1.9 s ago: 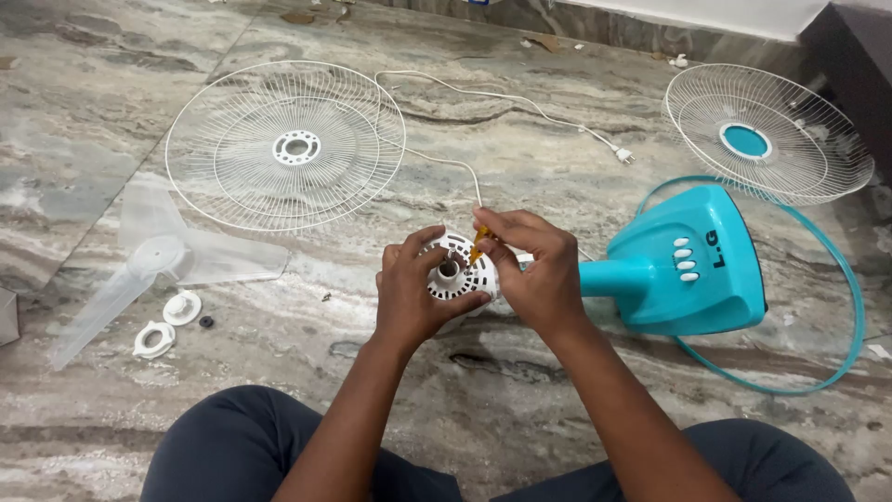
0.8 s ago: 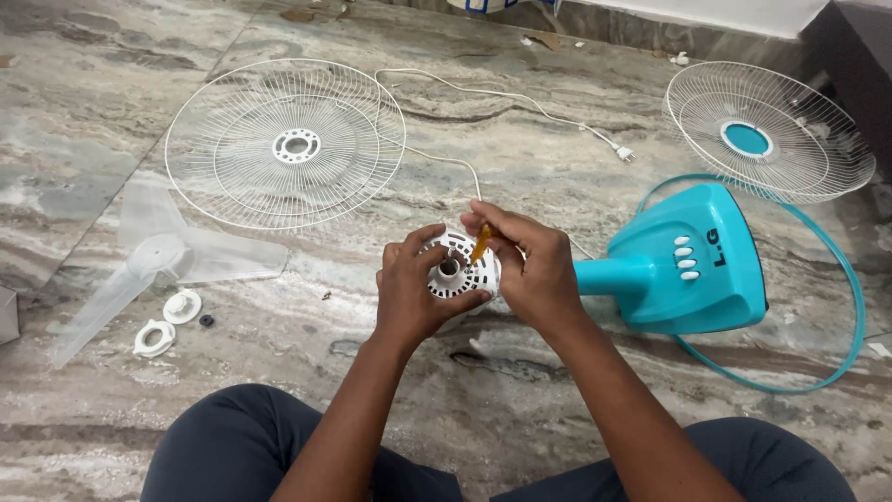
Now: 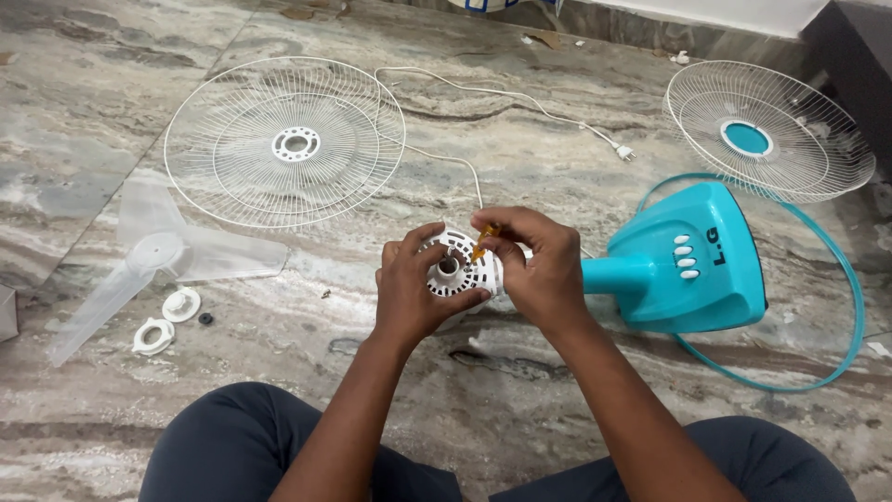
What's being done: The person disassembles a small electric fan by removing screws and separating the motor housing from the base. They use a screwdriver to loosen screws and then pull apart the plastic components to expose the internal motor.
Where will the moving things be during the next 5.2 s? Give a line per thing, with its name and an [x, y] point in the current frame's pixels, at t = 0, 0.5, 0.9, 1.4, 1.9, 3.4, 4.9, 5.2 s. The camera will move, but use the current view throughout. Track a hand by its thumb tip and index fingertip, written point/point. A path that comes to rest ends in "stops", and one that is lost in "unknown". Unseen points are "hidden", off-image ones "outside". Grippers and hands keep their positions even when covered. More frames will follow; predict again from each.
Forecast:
left hand: [485, 302]/[451, 263] [486, 302]/[452, 263] [486, 301]/[452, 264] [484, 302]/[451, 262] [485, 302]/[451, 266] [484, 302]/[451, 263] [474, 280]/[453, 247] [453, 281]/[448, 253]
right hand: [484, 237]/[477, 215] [485, 236]/[480, 213] [472, 237]/[493, 222] [492, 239]/[474, 202] [477, 239]/[470, 206] [477, 242]/[472, 202] [477, 235]/[473, 199] [464, 241]/[477, 221]

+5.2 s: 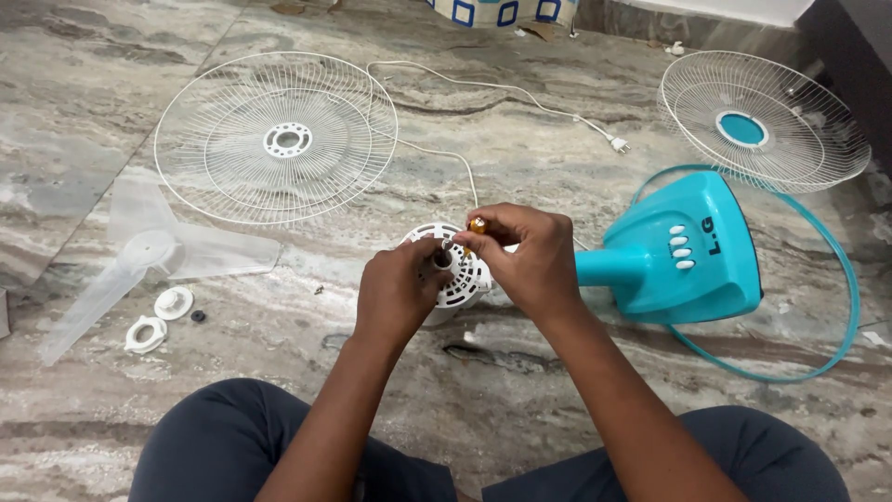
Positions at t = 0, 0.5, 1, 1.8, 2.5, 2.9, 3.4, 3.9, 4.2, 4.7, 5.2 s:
left hand: [450, 278]/[444, 249] [450, 272]/[435, 231] [448, 269]/[421, 238] [451, 273]/[426, 251] [457, 276]/[428, 219] [452, 269]/[451, 224] [453, 260]/[448, 233] [462, 264]/[452, 246] [462, 265]/[451, 243] [482, 289]/[455, 239] [481, 288]/[451, 243]
right hand: [458, 237]/[471, 216] [451, 248]/[454, 202] [454, 240]/[461, 208] [463, 235]/[466, 210] [468, 237]/[462, 219] [462, 235]/[444, 207] [457, 234]/[470, 201] [449, 243]/[458, 211] [462, 234]/[461, 208] [447, 242]/[450, 215] [450, 248]/[451, 212]

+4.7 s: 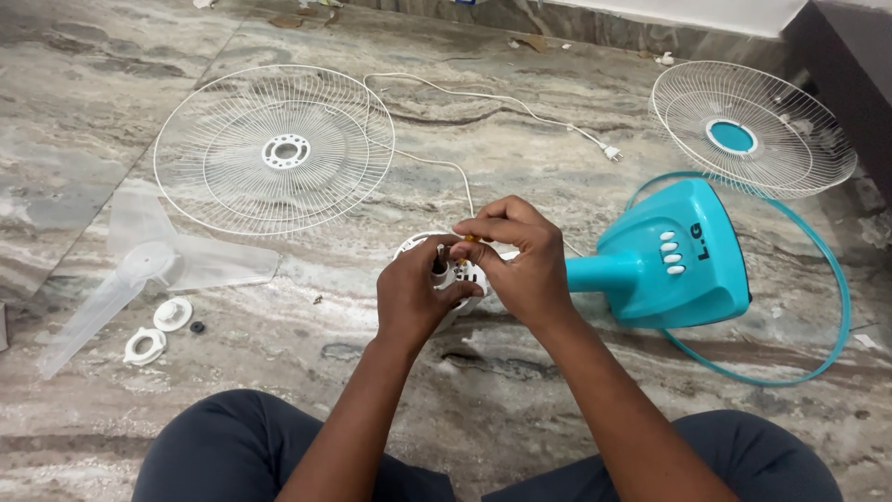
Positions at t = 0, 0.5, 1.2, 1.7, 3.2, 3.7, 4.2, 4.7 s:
right hand: [453, 247]/[456, 222] [456, 254]/[457, 218] [453, 256]/[454, 220] [481, 237]/[457, 213] [454, 254]/[455, 215] [467, 241]/[453, 213] [481, 239]/[461, 208] [463, 248]/[462, 212]

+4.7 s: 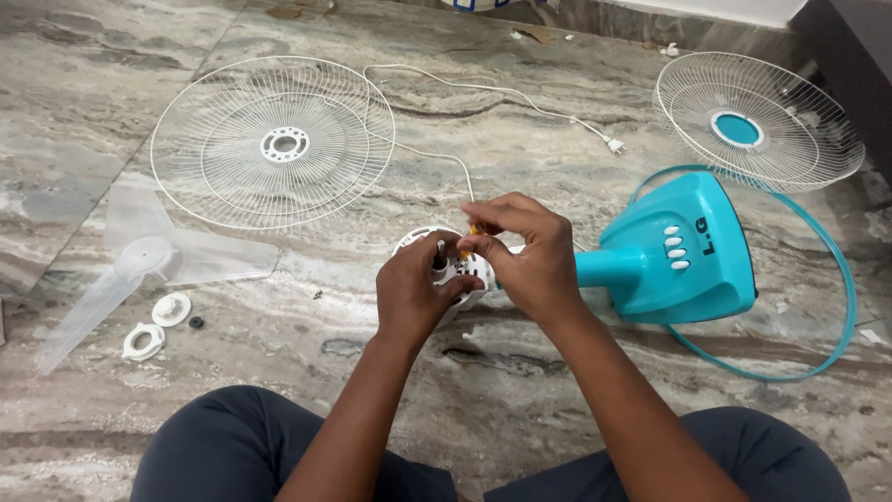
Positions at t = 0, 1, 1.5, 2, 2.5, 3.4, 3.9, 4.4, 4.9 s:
yellow-handled screwdriver: [468, 244] [466, 238] [476, 231] [486, 227] stops
left hand: [487, 287]/[457, 250] [453, 266]/[451, 248] [445, 262]/[450, 251] [455, 263]/[453, 250] [449, 261]/[459, 239] [456, 262]/[463, 236] [456, 264]/[453, 244] [455, 257]/[453, 244] [447, 244]/[440, 257]
right hand: [463, 243]/[462, 206] [482, 225]/[460, 208] [491, 215]/[470, 199] [501, 209]/[483, 193] stops

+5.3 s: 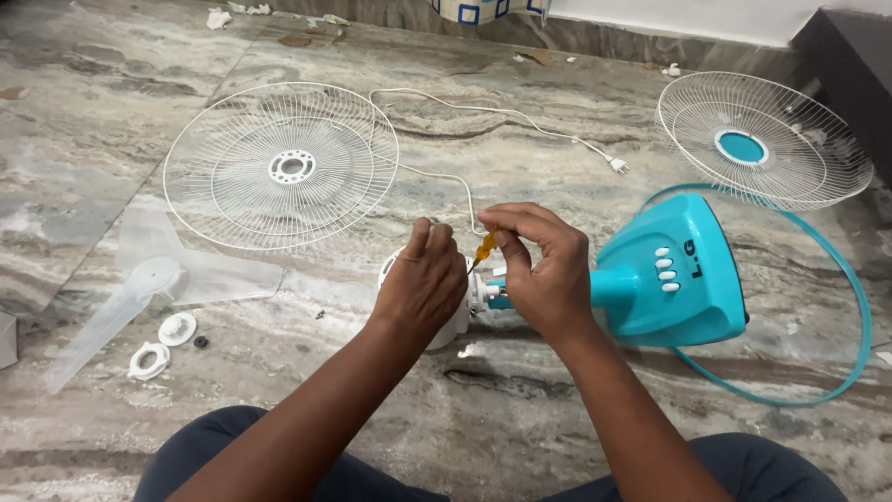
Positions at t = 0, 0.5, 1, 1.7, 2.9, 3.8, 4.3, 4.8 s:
left hand: [447, 280]/[434, 266] [440, 281]/[426, 264] [445, 281]/[433, 262] [444, 274]/[427, 274] [432, 265]/[424, 276] [434, 287]/[435, 285] [445, 280]/[445, 258] [435, 271]/[443, 241]
right hand: [499, 230]/[480, 215] [495, 232]/[479, 215] [493, 233]/[476, 216] [489, 232]/[476, 215] [484, 234]/[472, 218] stops

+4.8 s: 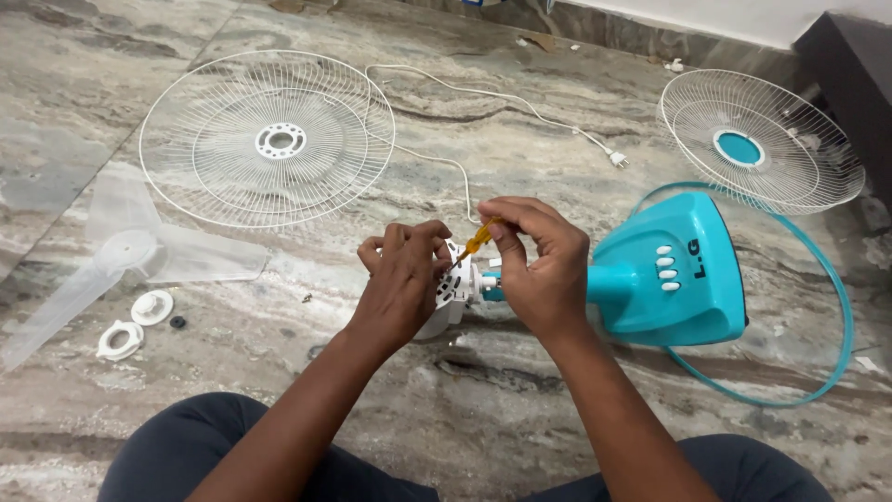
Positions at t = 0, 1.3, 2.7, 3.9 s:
yellow-handled screwdriver: [475, 243] [459, 273] [465, 269] [525, 281]
teal fan body with white motor housing: [602, 283] [568, 270] stops
left hand: [438, 261]/[448, 231] [310, 285]/[310, 273] [303, 286]/[305, 286] [332, 270]/[324, 246]
right hand: [491, 223]/[484, 204] [466, 239]/[453, 231] [474, 231]/[460, 225] [486, 240]/[488, 242]

